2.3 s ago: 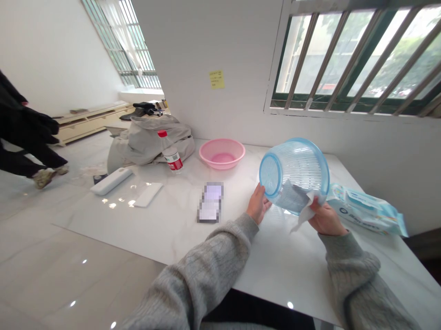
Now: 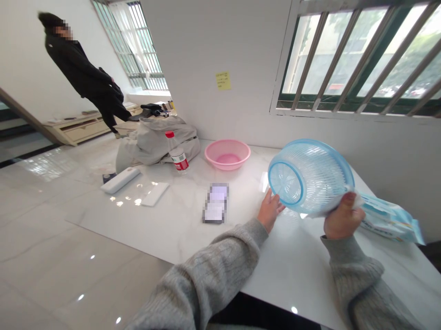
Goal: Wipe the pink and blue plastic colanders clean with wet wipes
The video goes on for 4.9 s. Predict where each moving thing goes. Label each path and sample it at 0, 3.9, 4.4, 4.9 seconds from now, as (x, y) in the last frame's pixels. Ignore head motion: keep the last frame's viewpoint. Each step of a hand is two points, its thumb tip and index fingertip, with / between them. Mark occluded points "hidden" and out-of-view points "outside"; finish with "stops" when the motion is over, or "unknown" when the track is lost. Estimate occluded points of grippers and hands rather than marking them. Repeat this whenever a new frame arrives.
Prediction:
blue plastic colander: (310, 178) (307, 188) (316, 185) (322, 181)
left hand: (282, 193)/(279, 186) (258, 183)/(276, 188) (267, 185)/(284, 191) (295, 204)/(301, 204)

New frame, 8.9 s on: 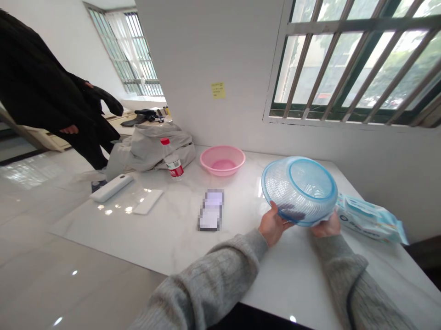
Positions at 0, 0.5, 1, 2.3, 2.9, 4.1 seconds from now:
blue plastic colander: (300, 191) (306, 189) (296, 193) (291, 188) (286, 187) (290, 188)
white wet wipe: hidden hidden (331, 212) (324, 213) (311, 211) (318, 216)
left hand: (271, 196)/(291, 203) (276, 199)/(295, 205) (254, 193)/(269, 197) (255, 193)/(264, 192) (251, 191)/(259, 190) (253, 190)/(260, 188)

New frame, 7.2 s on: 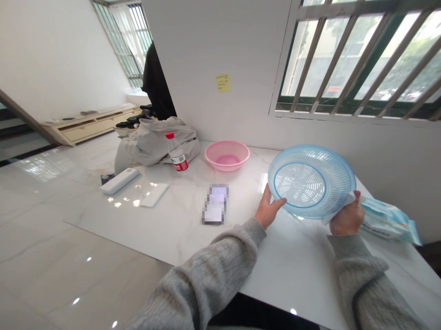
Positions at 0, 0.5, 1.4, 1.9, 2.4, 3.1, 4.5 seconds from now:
left hand: (288, 199)/(277, 180) (289, 199)/(278, 180) (290, 201)/(269, 177) (288, 200)/(274, 179) (284, 199)/(276, 181) (288, 201)/(271, 178) (285, 202)/(261, 175)

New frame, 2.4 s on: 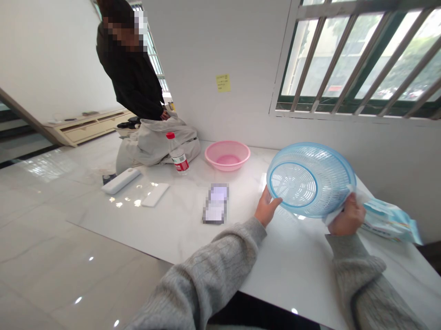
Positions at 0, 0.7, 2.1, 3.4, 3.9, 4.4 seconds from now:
blue plastic colander: (311, 180) (314, 178) (313, 179) (322, 181) (321, 183) (320, 186)
left hand: (285, 198)/(276, 180) (288, 200)/(272, 177) (286, 201)/(261, 175) (284, 204)/(265, 174) (279, 202)/(267, 173) (277, 202)/(275, 175)
right hand: (353, 192)/(343, 197) (363, 194)/(345, 192) (363, 194)/(341, 193) (379, 193)/(357, 191) unknown

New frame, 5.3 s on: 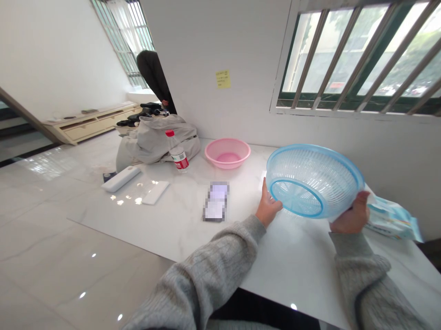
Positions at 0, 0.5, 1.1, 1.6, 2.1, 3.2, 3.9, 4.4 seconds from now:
left hand: (289, 201)/(265, 178) (288, 198)/(264, 173) (287, 198)/(265, 172) (286, 196)/(264, 170) (281, 196)/(265, 169) (275, 196)/(271, 169) (271, 196)/(285, 178) (281, 194)/(263, 171)
right hand: (372, 193)/(347, 192) (370, 191)/(346, 183) (374, 191)/(349, 182) unknown

